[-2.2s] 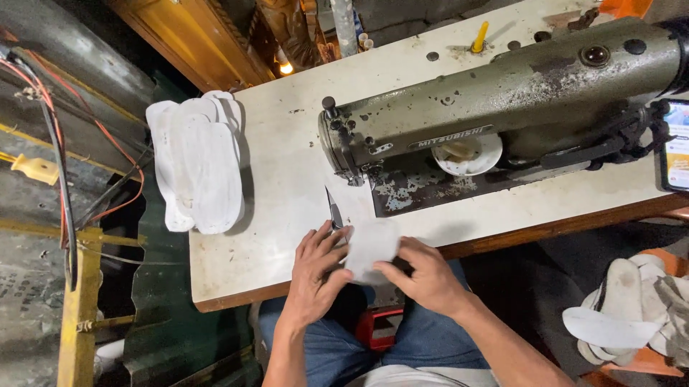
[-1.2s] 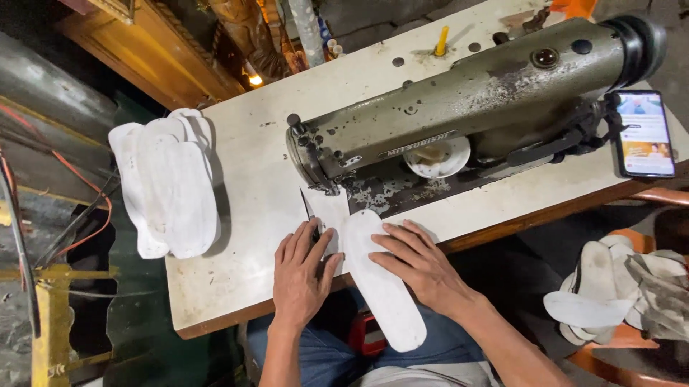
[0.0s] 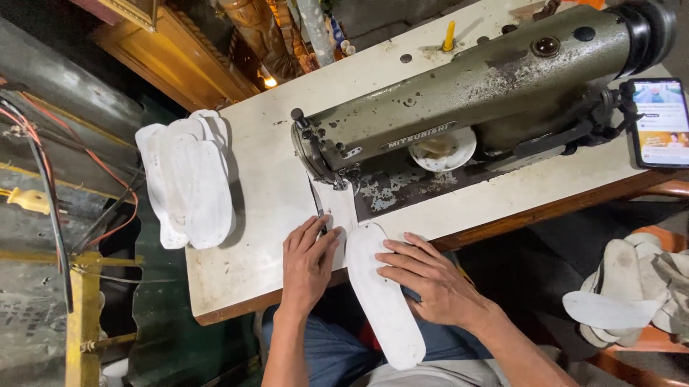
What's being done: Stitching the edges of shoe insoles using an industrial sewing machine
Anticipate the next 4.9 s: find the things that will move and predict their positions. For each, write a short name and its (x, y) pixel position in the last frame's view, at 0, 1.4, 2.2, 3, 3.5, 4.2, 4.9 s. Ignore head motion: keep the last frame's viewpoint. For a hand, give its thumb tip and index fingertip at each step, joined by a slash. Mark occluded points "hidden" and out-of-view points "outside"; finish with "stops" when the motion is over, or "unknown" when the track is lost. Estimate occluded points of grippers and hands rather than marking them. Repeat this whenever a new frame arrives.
white shoe insole: (383, 296) (366, 292) (356, 281) (355, 276) (356, 275) (349, 266) (351, 267)
smudged white shoe insole: (337, 205) (335, 201) (336, 195) stops
left hand: (334, 243)/(337, 230) (330, 233)/(335, 215) (337, 225)/(335, 206) (336, 217)/(332, 198) stops
right hand: (387, 294)/(377, 272) (379, 284)/(366, 273) (373, 267)/(350, 247) (370, 263)/(352, 243) (373, 263)/(351, 243) (366, 259)/(350, 241) (368, 260)/(351, 239)

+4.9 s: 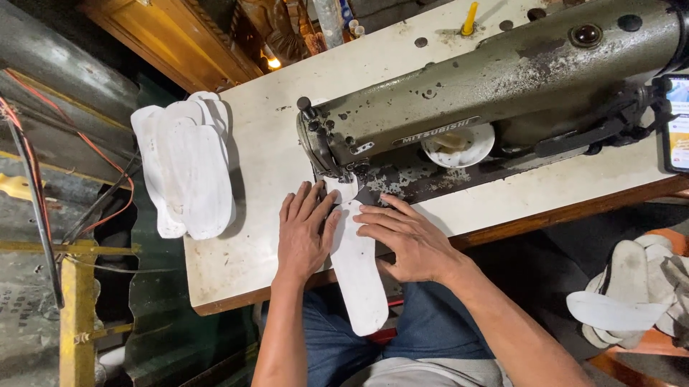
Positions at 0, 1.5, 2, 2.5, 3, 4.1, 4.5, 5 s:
white shoe insole: (356, 267) (357, 264) (356, 261) (356, 256) (356, 252) (354, 248) (355, 241) (352, 239)
smudged white shoe insole: (341, 186) (317, 95) stops
right hand: (374, 260)/(358, 238) (376, 255)/(355, 231) (375, 252)/(355, 226) (374, 248)/(355, 223) (375, 245)/(357, 219) (375, 242)/(352, 214) (373, 232)/(360, 219) (370, 230)/(357, 209)

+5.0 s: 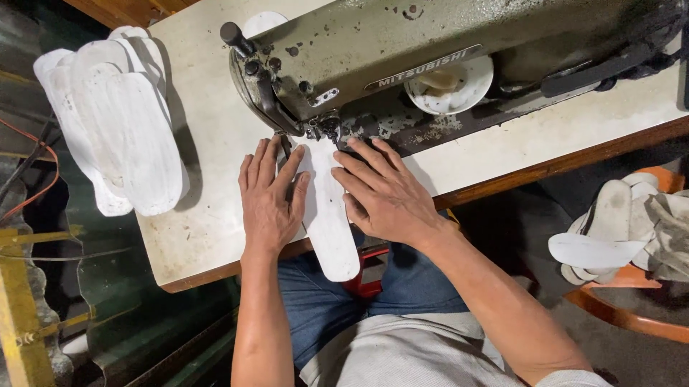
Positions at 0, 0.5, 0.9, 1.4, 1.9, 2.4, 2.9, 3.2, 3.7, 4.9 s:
white shoe insole: (326, 205) (323, 201) (322, 198) (321, 194) (321, 190) (322, 190) (321, 185) (321, 182) (321, 180) (329, 178)
smudged white shoe insole: (265, 24) (265, 24) (265, 24) (265, 24) (265, 24) (265, 24) (265, 24) (265, 24) (265, 24) (210, 96)
left hand: (308, 174)/(302, 149) (305, 174)/(298, 149) (306, 174)/(297, 150) (307, 173)/(296, 150) (307, 173)/(296, 150) (309, 174)/(296, 150) (309, 173)/(296, 149) (309, 171)/(296, 147) (296, 166)/(286, 144) (235, 155)/(227, 136)
right hand: (346, 195)/(330, 171) (339, 192)/(332, 166) (338, 192)/(334, 167) (339, 191)/(340, 165) (337, 190)/(339, 165) (341, 191)/(339, 168) (342, 190)/(341, 171) (342, 189)/(339, 168) (342, 189)/(337, 165) (352, 188)/(346, 172)

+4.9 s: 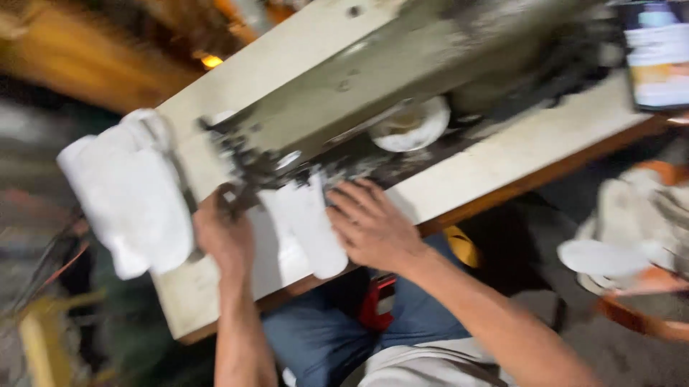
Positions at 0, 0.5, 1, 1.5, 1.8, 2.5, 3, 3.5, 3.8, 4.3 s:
white shoe insole: (312, 220) (302, 216) (298, 215) (300, 212) (300, 208) (299, 206) (298, 205) (293, 204) (286, 198) (285, 202)
smudged white shoe insole: (205, 161) (119, 179) (135, 193) stops
left hand: (232, 208)/(223, 193) (165, 229)/(135, 216) (297, 249)/(281, 224) (284, 211)/(274, 189) (286, 212)/(273, 190) (290, 213)/(274, 192) (290, 213)/(274, 192) (291, 216)/(274, 193) (291, 216)/(276, 193) (286, 221)/(277, 195)
right hand: (334, 226)/(327, 213) (327, 228)/(323, 216) (328, 225)/(320, 212) (319, 246)/(317, 215) (318, 267)/(315, 213) (320, 258)/(314, 213) (318, 253)/(317, 213) (319, 248)/(318, 212) (314, 248)/(314, 212) (314, 239)/(315, 213)

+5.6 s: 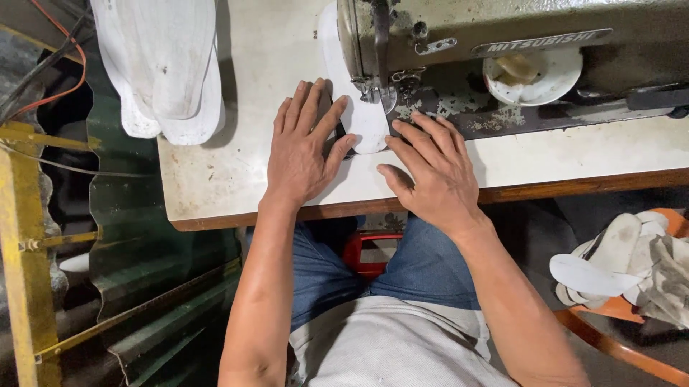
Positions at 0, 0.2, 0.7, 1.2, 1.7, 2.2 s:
white shoe insole: (353, 95) (352, 92) (352, 96) (361, 107) (356, 95) (346, 73)
left hand: (356, 137)/(346, 100) (358, 138)/(349, 103) (357, 138)/(349, 102) (348, 98)/(346, 73) (351, 101)/(344, 72) (346, 103)/(336, 75)

